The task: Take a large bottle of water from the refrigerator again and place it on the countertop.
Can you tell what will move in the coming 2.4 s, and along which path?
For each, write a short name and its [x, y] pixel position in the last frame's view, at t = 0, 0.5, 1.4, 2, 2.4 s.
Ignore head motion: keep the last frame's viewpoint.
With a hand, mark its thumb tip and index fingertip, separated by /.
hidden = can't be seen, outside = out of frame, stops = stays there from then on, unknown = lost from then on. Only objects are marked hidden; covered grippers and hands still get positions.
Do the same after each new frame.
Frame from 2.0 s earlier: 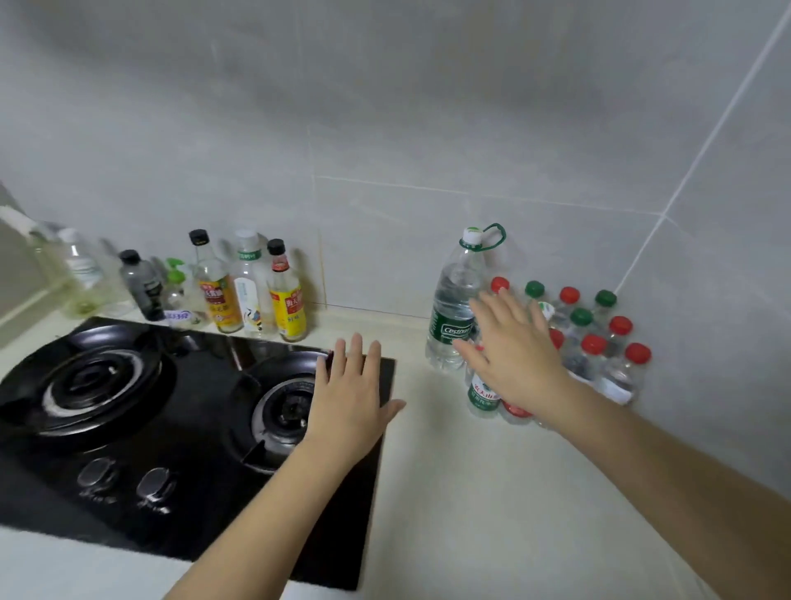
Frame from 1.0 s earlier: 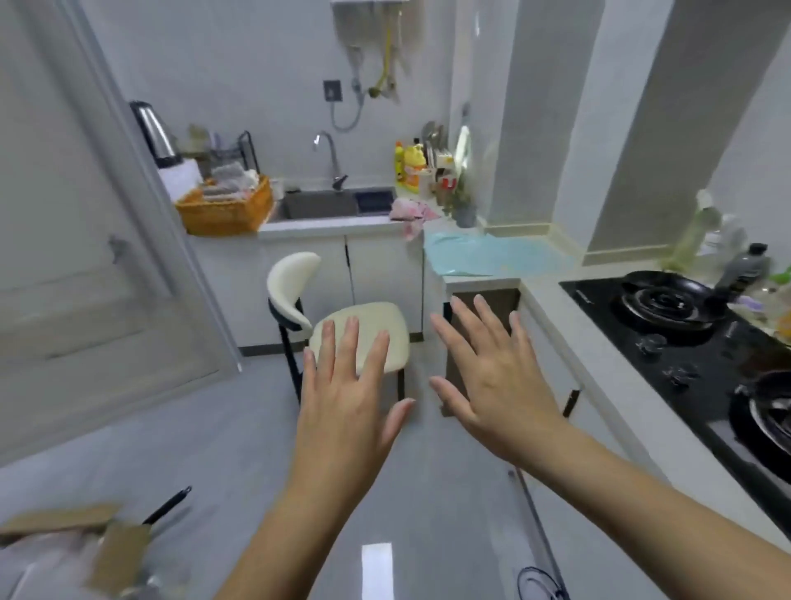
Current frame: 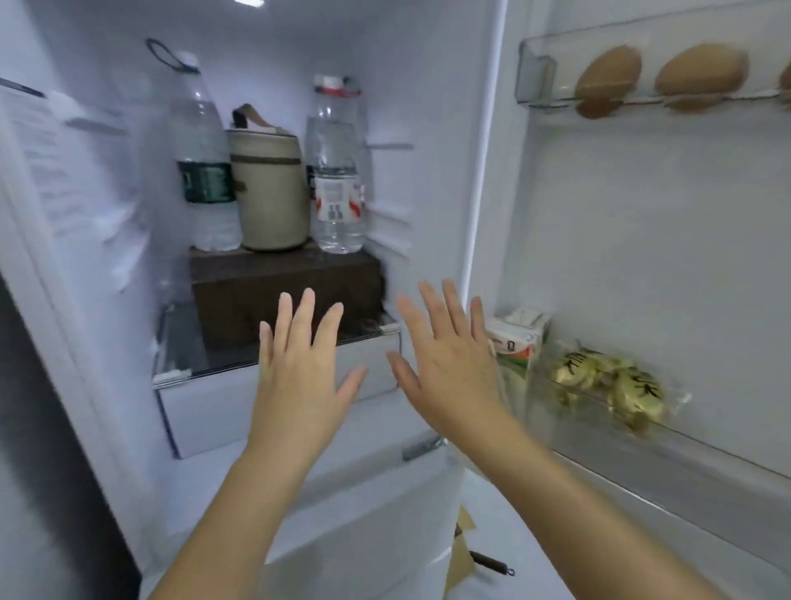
left hand: [360, 366]/[333, 307] [250, 251]/[218, 218] [236, 212]/[190, 191] [247, 224]/[196, 196] [252, 249]/[201, 221]
right hand: [393, 347]/[405, 301] [266, 237]/[275, 200] [243, 179]/[242, 150] [188, 89]/[209, 93] [184, 74]/[202, 86]

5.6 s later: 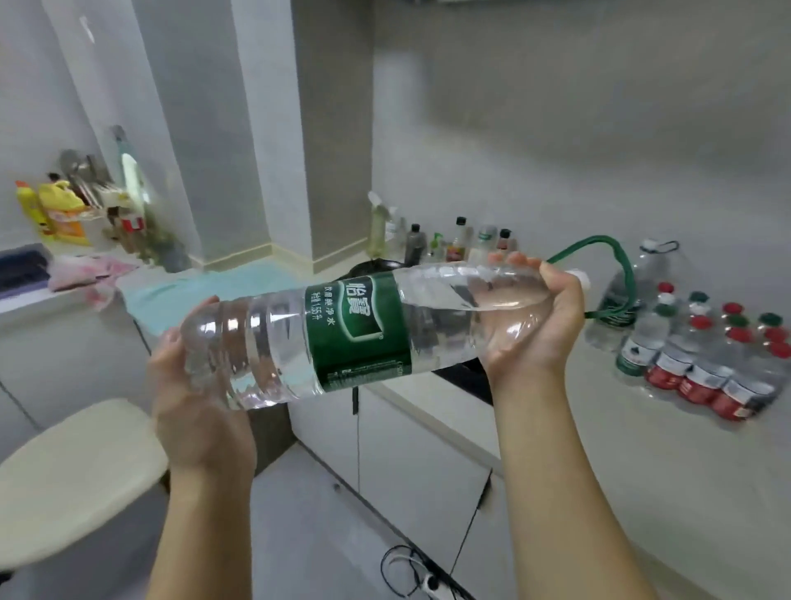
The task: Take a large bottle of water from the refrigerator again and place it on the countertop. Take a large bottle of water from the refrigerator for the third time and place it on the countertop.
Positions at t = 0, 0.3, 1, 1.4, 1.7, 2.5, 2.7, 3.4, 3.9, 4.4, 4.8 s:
large water bottle with green label: hidden [493, 287] [636, 334] [632, 354] [622, 348] [617, 312] [619, 308] [621, 307] [625, 304] [625, 304] hidden

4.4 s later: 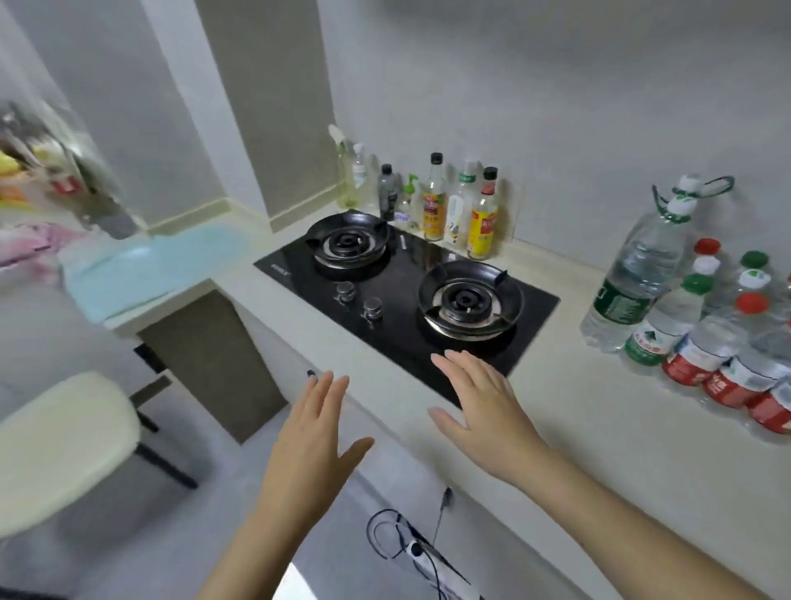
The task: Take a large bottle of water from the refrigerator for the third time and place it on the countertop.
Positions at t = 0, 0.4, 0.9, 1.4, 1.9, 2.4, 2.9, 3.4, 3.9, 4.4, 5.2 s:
left hand: [375, 433]/[346, 369] outside unknown
right hand: [434, 406]/[432, 353] outside/[133, 522] unknown

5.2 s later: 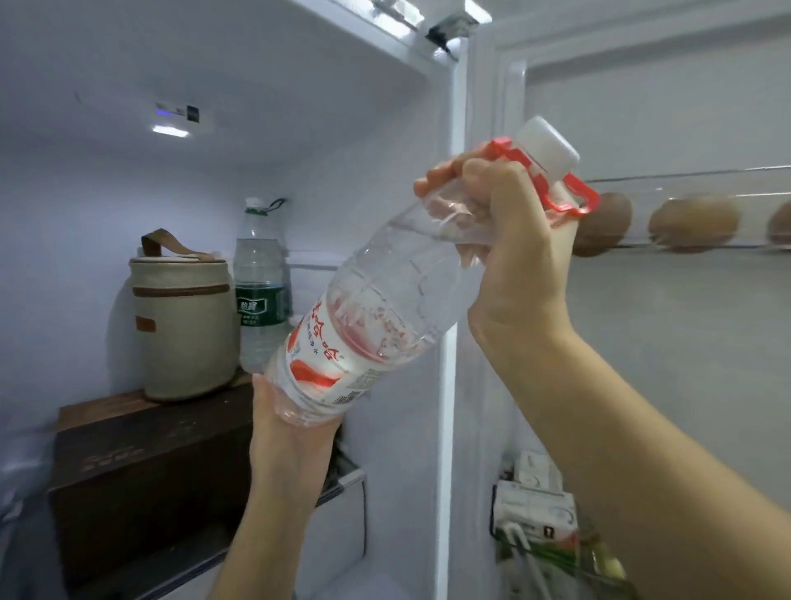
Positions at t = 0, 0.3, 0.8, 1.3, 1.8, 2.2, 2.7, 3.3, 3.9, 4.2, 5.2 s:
large water bottle with red and white label: [402, 291] [579, 469] hidden hidden hidden hidden hidden hidden hidden hidden hidden
left hand: [256, 369]/[267, 344] [409, 528]/[383, 459] outside unknown
right hand: [459, 181]/[460, 182] [728, 341]/[703, 331] unknown

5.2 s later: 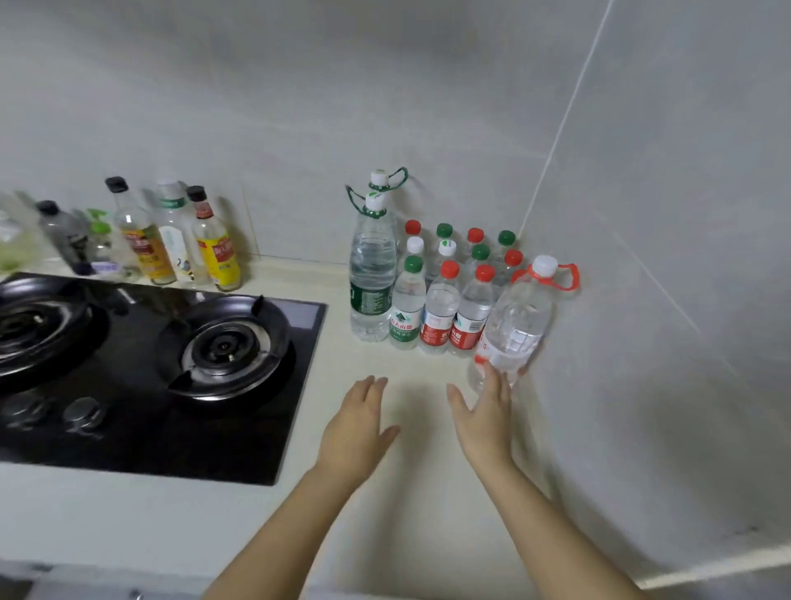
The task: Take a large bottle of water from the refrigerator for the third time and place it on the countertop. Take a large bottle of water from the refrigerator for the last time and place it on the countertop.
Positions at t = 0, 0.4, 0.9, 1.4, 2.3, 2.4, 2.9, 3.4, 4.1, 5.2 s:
left hand: [399, 420]/[381, 372] outside/[139, 550] unknown
right hand: [449, 389]/[483, 364] [249, 528]/[269, 460] unknown

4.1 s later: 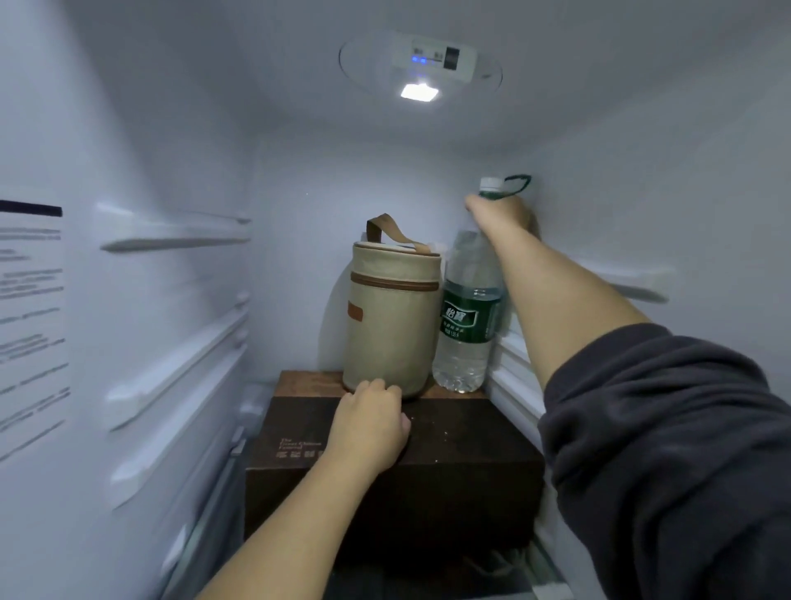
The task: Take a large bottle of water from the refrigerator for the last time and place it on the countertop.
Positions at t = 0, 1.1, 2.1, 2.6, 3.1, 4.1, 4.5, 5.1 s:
large water bottle with green label: [473, 291] [531, 316] hidden hidden hidden hidden hidden hidden
left hand: [406, 402]/[398, 396] [411, 379]/[422, 394] outside unknown
right hand: [469, 200]/[477, 206] [597, 194]/[618, 186] unknown

